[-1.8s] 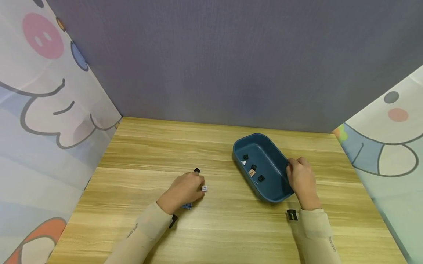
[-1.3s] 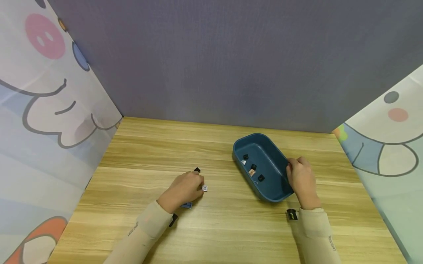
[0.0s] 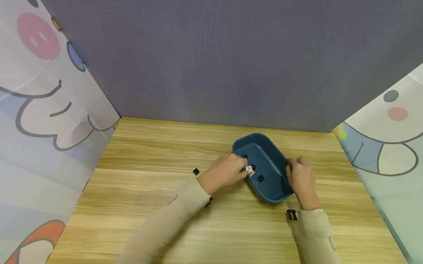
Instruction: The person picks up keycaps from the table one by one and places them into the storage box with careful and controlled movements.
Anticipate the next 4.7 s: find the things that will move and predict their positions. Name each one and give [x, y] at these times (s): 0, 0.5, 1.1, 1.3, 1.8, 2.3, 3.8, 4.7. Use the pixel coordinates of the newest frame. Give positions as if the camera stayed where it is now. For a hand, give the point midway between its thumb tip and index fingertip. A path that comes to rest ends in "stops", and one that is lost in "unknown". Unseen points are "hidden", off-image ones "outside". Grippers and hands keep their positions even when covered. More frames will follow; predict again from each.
white keycap: [249, 169] [263, 172] [257, 177] stops
black keycap: [196, 172] [196, 172] [196, 172] [196, 172] [196, 172] [196, 172] [216, 160] [250, 162]
left hand: [246, 175] [261, 178] [261, 178] [253, 179] [208, 170] [192, 177] [213, 168] [249, 168]

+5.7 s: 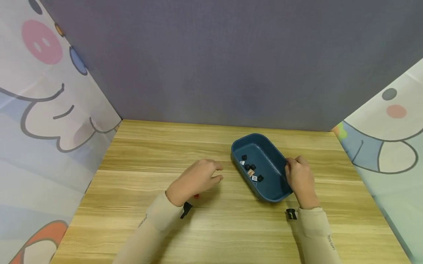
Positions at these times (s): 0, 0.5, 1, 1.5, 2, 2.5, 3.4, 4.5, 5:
red keycap: [196, 196] [197, 195] [197, 195] [197, 194] [200, 187] [229, 174] [266, 183] hidden hidden
left hand: [223, 176] [197, 193] [193, 203] [191, 203] [196, 196] [225, 182] [266, 189] [208, 185] [181, 204]

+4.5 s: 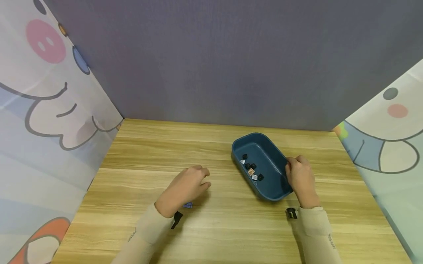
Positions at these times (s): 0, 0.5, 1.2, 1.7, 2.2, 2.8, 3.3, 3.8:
long blue keycap: [188, 205] [188, 205] [186, 204] [187, 201] [201, 192] [254, 175] [270, 178] [264, 186]
left hand: [208, 183] [181, 202] [177, 208] [178, 207] [192, 197] [248, 181] [267, 183] [266, 183]

